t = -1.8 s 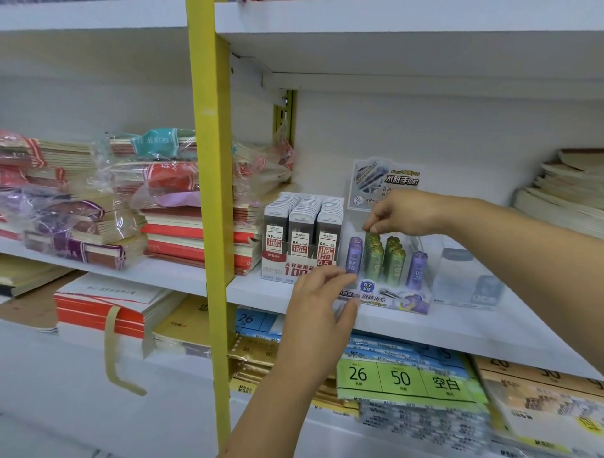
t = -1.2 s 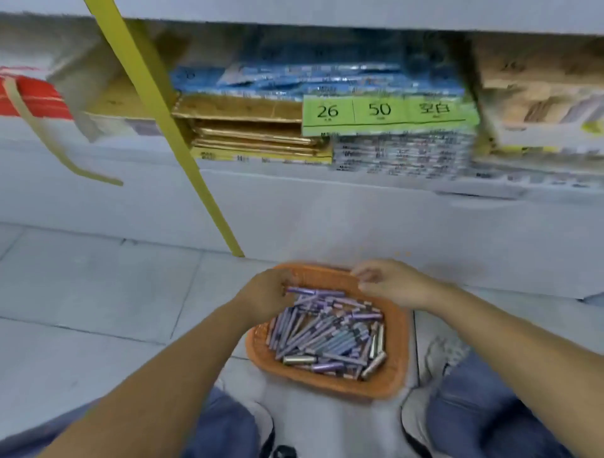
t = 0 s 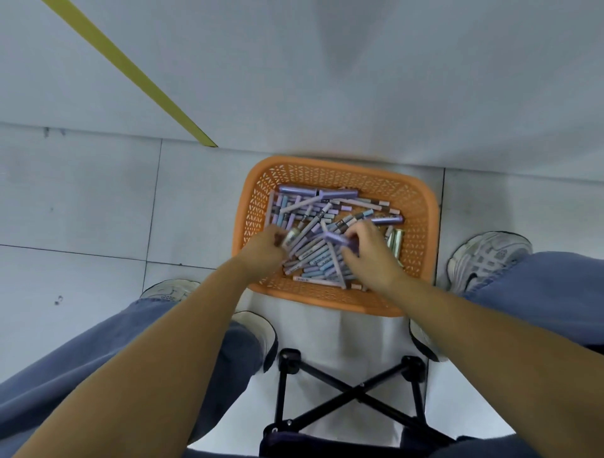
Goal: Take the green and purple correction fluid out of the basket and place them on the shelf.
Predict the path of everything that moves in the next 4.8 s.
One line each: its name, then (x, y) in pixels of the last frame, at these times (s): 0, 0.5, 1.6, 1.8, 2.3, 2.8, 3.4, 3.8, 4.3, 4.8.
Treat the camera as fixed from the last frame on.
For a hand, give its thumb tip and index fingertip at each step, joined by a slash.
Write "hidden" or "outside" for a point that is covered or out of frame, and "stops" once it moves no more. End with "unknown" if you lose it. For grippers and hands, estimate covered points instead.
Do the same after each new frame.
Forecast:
green correction fluid tube: (291, 236) (284, 188) (311, 184) (292, 135) hidden hidden hidden hidden hidden hidden
purple correction fluid tube: (340, 240) (333, 200) (364, 170) (380, 122) hidden hidden hidden hidden hidden hidden
purple correction fluid tube: (339, 193) hidden (343, 179) (342, 136) hidden hidden hidden hidden hidden hidden
purple correction fluid tube: (297, 190) (305, 192) (327, 183) (319, 133) hidden hidden hidden hidden hidden hidden
left hand: (284, 247)/(287, 235) (292, 195)/(295, 198) (339, 198)/(346, 186) (352, 173)/(349, 147) unknown
right hand: (342, 245)/(346, 243) (339, 210)/(336, 194) (339, 177)/(333, 173) (343, 131)/(328, 125) unknown

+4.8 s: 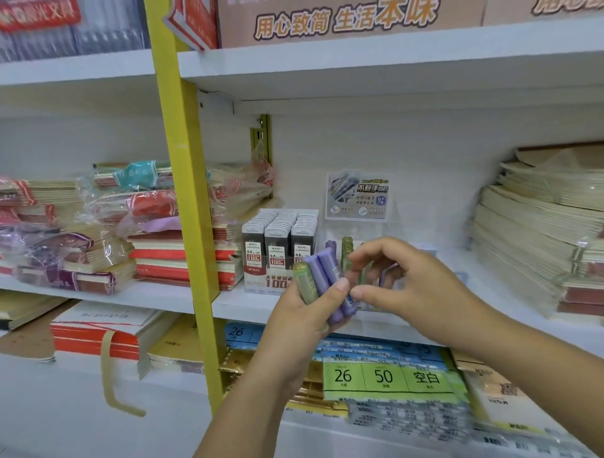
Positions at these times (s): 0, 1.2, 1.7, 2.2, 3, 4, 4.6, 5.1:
green correction fluid tube: (306, 284) (309, 297) (309, 292) (306, 295) (310, 292) (297, 288) (317, 277) (314, 279)
purple correction fluid tube: (334, 276) (364, 290) (388, 237) (385, 246) hidden hidden (386, 255) (386, 255)
purple correction fluid tube: (319, 277) (320, 290) (325, 281) (327, 280) (353, 278) (350, 271) (387, 235) (384, 250)
left hand: (347, 282)/(346, 266) (342, 295)/(346, 293) (336, 291)/(331, 277) (335, 293)/(325, 281) (346, 290)/(342, 276) (334, 286)/(327, 268) (321, 279)/(321, 266) (319, 280)/(320, 270)
right hand: (348, 293)/(347, 263) (371, 272)/(363, 261) (379, 235)/(381, 220) (377, 246)/(383, 235) (353, 260)/(337, 245) (371, 268)/(356, 252) (386, 232)/(380, 219) (377, 246)/(372, 247)

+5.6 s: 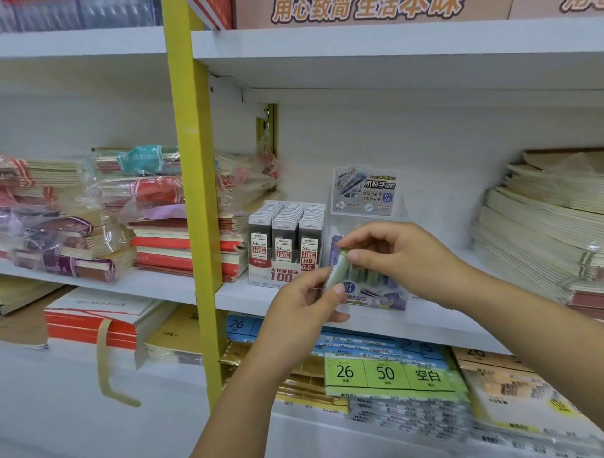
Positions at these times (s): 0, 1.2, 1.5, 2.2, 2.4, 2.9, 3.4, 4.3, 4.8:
green correction fluid tube: (337, 272) (370, 230) (371, 241) stops
left hand: (338, 281)/(347, 266) (346, 293)/(348, 270) (345, 293)/(349, 270) outside outside outside outside outside outside
right hand: (347, 255)/(336, 245) (366, 230)/(369, 218) (366, 224)/(363, 229) outside outside outside outside outside outside

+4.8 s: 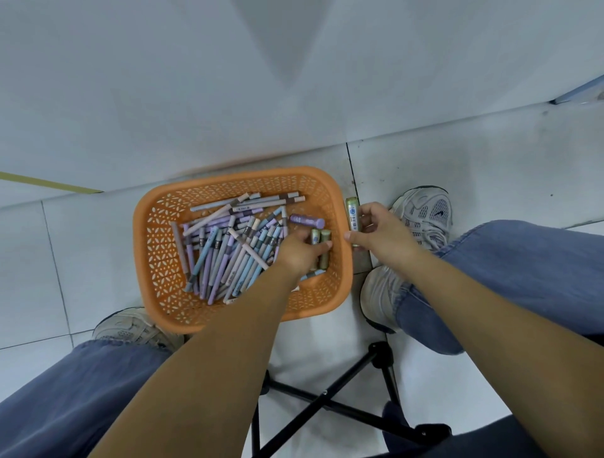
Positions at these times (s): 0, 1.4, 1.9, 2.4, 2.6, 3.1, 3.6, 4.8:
green correction fluid tube: (353, 217) (267, 229) hidden hidden hidden hidden hidden hidden
purple correction fluid tube: (307, 221) (266, 234) hidden hidden hidden hidden hidden hidden
green correction fluid tube: (325, 248) (241, 251) hidden hidden hidden hidden hidden hidden
green correction fluid tube: (314, 247) (230, 250) hidden hidden hidden hidden hidden hidden
left hand: (329, 242)/(323, 236) (260, 242)/(264, 233) unknown
right hand: (344, 235)/(349, 214) (257, 248)/(248, 231) unknown

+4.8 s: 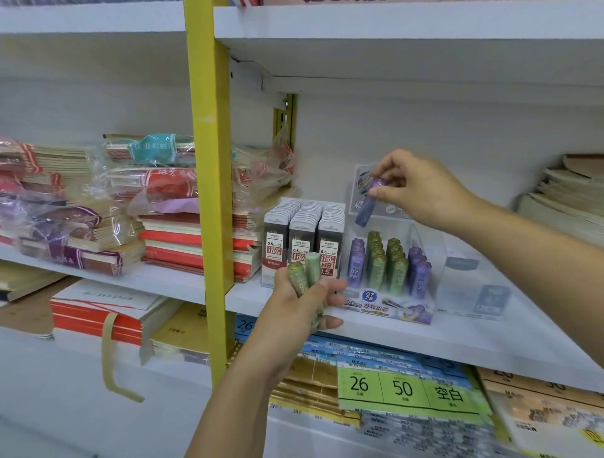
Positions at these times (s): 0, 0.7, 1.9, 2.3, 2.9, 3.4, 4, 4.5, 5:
purple correction fluid tube: (369, 203) (358, 231) hidden (358, 238) stops
green correction fluid tube: (313, 274) (320, 282) (355, 281) (393, 264) (395, 268) (399, 211) (392, 231) (391, 232) (391, 236)
green correction fluid tube: (299, 281) (298, 283) (326, 282) (335, 287) (327, 279) (339, 276) stops
left hand: (327, 277)/(322, 272) (326, 277)/(323, 272) (360, 280)/(359, 272) (371, 290)/(373, 277) (364, 276)/(360, 266) (352, 279)/(346, 275) (350, 280)/(344, 280) stops
right hand: (368, 192)/(372, 176) (351, 230)/(354, 220) (357, 266)/(346, 255) (410, 253)/(394, 235) (395, 273)/(370, 232) (393, 202)/(400, 184) (393, 234)/(390, 218) (393, 231)/(391, 219) (387, 229)/(382, 225)

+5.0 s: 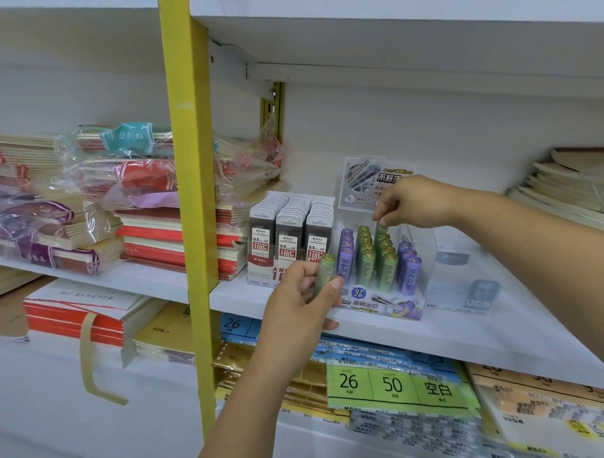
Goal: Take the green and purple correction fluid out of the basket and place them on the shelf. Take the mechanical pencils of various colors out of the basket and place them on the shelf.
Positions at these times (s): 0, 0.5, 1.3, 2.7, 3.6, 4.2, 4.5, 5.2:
green correction fluid tube: (326, 274) (339, 272) (369, 201) hidden hidden hidden hidden hidden
left hand: (336, 277)/(332, 276) (352, 282)/(349, 271) (350, 297)/(347, 270) outside outside outside outside outside
right hand: (377, 224)/(372, 220) (361, 228)/(354, 226) (374, 186)/(372, 176) (395, 429)/(382, 437) outside outside outside outside

